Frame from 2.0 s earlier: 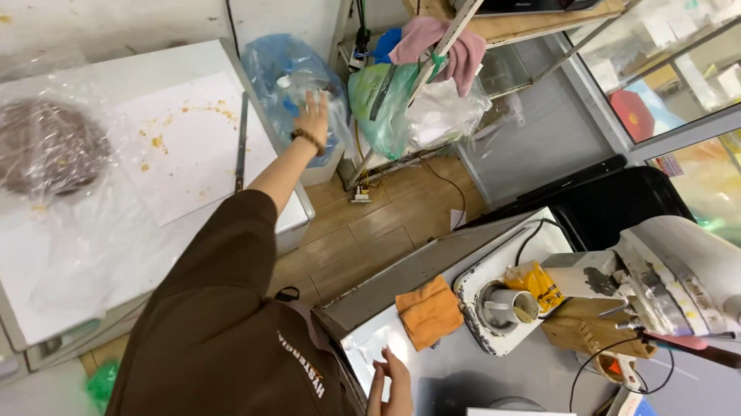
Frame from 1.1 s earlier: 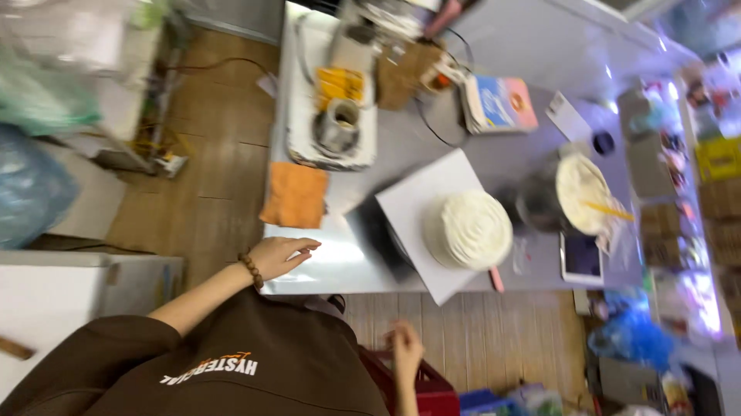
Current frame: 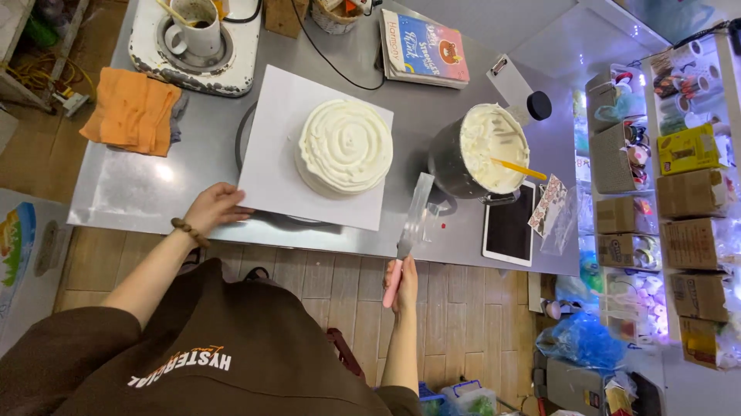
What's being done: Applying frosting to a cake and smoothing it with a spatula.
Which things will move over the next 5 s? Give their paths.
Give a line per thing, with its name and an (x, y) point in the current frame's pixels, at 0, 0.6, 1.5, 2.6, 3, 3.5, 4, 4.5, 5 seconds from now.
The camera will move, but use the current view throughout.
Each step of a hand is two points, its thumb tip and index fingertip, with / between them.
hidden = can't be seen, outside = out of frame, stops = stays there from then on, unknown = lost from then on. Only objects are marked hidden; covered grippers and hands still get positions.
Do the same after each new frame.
metal icing spatula with pink handle: (408, 239) (405, 210) (367, 184) (371, 209) (351, 192) (339, 207) (355, 210) (365, 172) (377, 176)
white frosted cake on square white board: (338, 148) (337, 143) (318, 140) (337, 156) (328, 140) (315, 153) (337, 157) (340, 143) (333, 137)
left hand: (240, 190)/(244, 194) (273, 213)/(269, 207) (268, 211)/(253, 195) (218, 186)/(273, 200) (204, 186)/(265, 194) (155, 160)/(231, 150) (194, 171)/(265, 176) (202, 182)/(273, 190) (192, 183)/(260, 186)
right hand: (409, 258)/(397, 260) (399, 251)/(401, 231) (380, 222)/(379, 201) (387, 252)/(388, 230) (371, 234)/(369, 213) (362, 255)/(360, 232) (374, 260)/(373, 238) (379, 218)/(380, 197) (387, 221)/(389, 200)

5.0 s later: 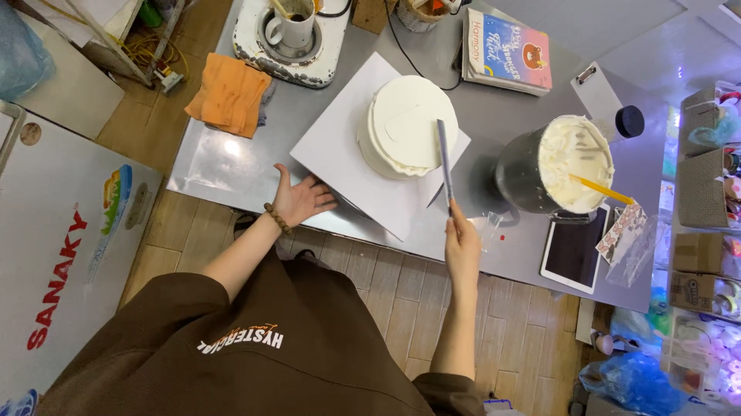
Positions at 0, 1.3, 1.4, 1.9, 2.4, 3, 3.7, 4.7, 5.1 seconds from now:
metal icing spatula with pink handle: (447, 173) (424, 197) (423, 192) (417, 177) (407, 195) (447, 178) (560, 200) (417, 120) (424, 122)
white frosted cake on square white board: (403, 131) (403, 156) (404, 152) (397, 132) (398, 156) (408, 146) (407, 143) (410, 149) (410, 153)
left hand: (273, 161)/(328, 171) (265, 152)/(323, 158) (267, 153)/(323, 159) (288, 171)/(342, 185) (261, 155)/(317, 155) (269, 169)/(332, 181) (283, 181)/(341, 196) (298, 171)/(348, 195) (287, 131)/(339, 154)
right hand: (450, 220)/(454, 199) (432, 247)/(435, 226) (432, 244)/(435, 224) (425, 227)/(428, 208) (417, 248)/(419, 227) (447, 226)/(452, 206) (530, 227)/(548, 214) (414, 126)/(418, 130) (420, 132)/(426, 136)

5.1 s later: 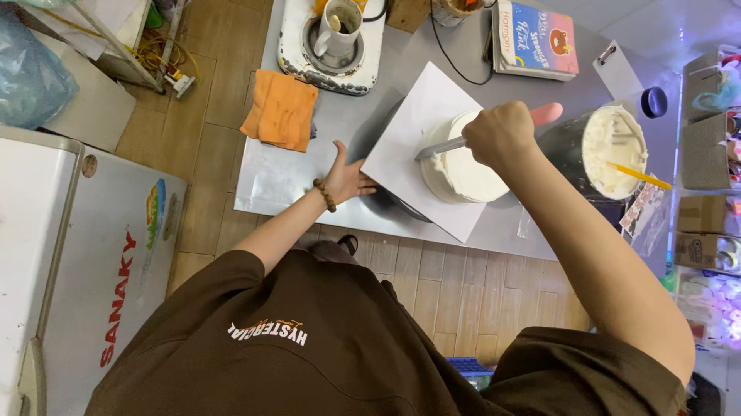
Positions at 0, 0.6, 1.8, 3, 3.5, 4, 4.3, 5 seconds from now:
metal icing spatula with pink handle: (484, 134) (477, 120) (469, 132) (452, 128) (452, 123) (459, 120) (462, 125) (473, 126)
white frosted cake on square white board: (454, 156) (456, 165) (453, 162) (445, 160) (439, 151) (444, 144) (442, 137) (452, 151)
round metal cake turntable: (426, 161) (437, 160) (441, 162) (440, 161) (437, 162) stops
left hand: (333, 141)/(379, 157) (359, 170)/(403, 191) (351, 160)/(394, 182) (342, 164)/(389, 175) (334, 162)/(385, 171) (332, 157)/(382, 167) (320, 150)/(370, 150) (327, 157)/(373, 165)
right hand: (480, 144)/(485, 147) (470, 126)/(476, 131) (470, 141)/(474, 144) (450, 140)/(455, 143) (454, 131)/(460, 135) (460, 127)/(465, 131) (462, 130)/(467, 134) (476, 131)/(482, 139)

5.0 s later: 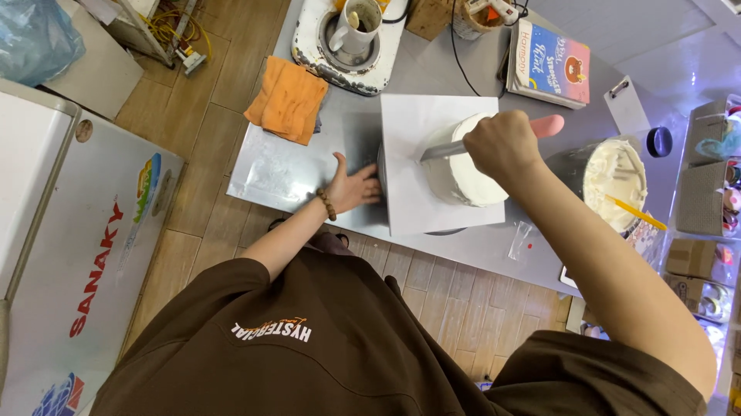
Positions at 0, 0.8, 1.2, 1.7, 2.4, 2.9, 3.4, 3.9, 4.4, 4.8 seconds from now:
metal icing spatula with pink handle: (486, 141) (489, 164) (479, 178) (468, 184) (476, 167) (493, 178) (490, 198) (477, 189) (482, 172) (500, 180)
white frosted cake on square white board: (461, 162) (464, 173) (468, 175) (456, 172) (463, 150) (475, 156) (471, 167) (461, 156) (463, 141) (475, 145)
left hand: (335, 151)/(380, 166) (334, 143)/(382, 154) (341, 131)/(385, 144) (339, 128)/(386, 143) (343, 143)/(388, 163) (334, 136)/(384, 150) (331, 122)/(378, 126) (340, 132)/(389, 143) (348, 140)/(393, 161) (345, 139)/(389, 160)
right hand: (488, 146)/(494, 155) (486, 165)/(486, 171) (478, 181)/(484, 189) (465, 186)/(472, 192) (481, 173)/(485, 181) (497, 183)/(499, 192) (491, 201)/(494, 207) (484, 197)/(488, 204) (487, 178)/(490, 185) (501, 183)/(503, 192)

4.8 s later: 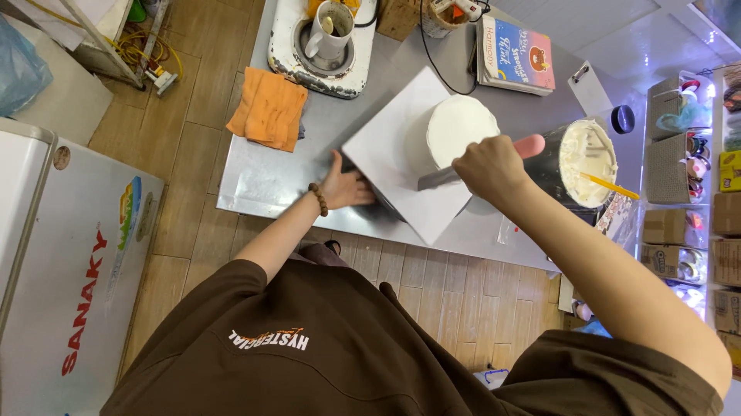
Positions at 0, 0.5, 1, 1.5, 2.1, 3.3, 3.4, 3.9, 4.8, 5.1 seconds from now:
metal icing spatula with pink handle: (477, 165) (608, 182) (572, 197) (608, 246) (610, 200) (471, 123) (477, 103) (656, 174) (635, 170) (603, 136)
white frosted cake on square white board: (450, 140) (447, 151) (439, 144) (424, 136) (424, 136) (441, 140) (438, 144) (437, 149) (436, 154) (450, 153)
round metal cake turntable: (426, 162) (416, 163) (405, 159) (394, 156) (394, 156) (413, 160) (411, 160) (405, 167) (403, 160) (418, 159)
left hand: (324, 144)/(370, 162) (371, 175)/(372, 176) (375, 193)/(368, 197) (373, 199)/(368, 199) (377, 210)/(373, 212) (360, 185)/(364, 182) (359, 187)/(363, 186) (339, 188)/(344, 183) (322, 180)/(355, 185) (322, 153)/(353, 154)
right hand: (479, 168)/(482, 176) (616, 224)/(617, 202) (539, 222)/(558, 211) (611, 263)/(613, 251) (623, 223)/(612, 213) (472, 123)/(473, 127) (476, 112)/(474, 113) (658, 163)/(660, 161) (648, 192)/(642, 181) (635, 166)/(623, 136)

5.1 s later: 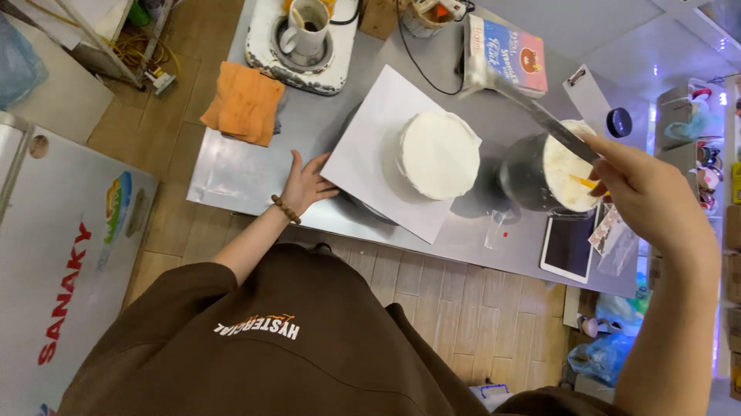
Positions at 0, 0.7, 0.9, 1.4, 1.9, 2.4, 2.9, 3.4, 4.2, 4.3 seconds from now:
metal icing spatula with pink handle: (567, 136) (457, 108) (456, 112) (457, 110) (436, 144) (433, 157) (422, 152) (413, 150) (407, 147) (408, 144)
white frosted cake on square white board: (430, 156) (435, 157) (431, 154) (433, 148) (427, 158) (434, 160) (429, 166) (423, 164) (414, 135) (414, 137)
left hand: (291, 151)/(329, 154) (296, 147)/(336, 151) (299, 154)/(338, 160) (313, 170)/(345, 186) (296, 147)/(333, 152) (299, 145)/(347, 161) (310, 152)/(348, 163) (300, 162)/(348, 172) (275, 124)/(328, 123) (286, 137)/(338, 145)
right hand: (600, 169)/(589, 137) (457, 112)/(456, 115) (454, 113)/(453, 113) (449, 111)/(454, 113) (433, 146)/(438, 150) (432, 158)/(436, 162) (418, 157)/(420, 156) (410, 161)/(415, 163) (405, 153)/(409, 156) (407, 152)/(410, 153)

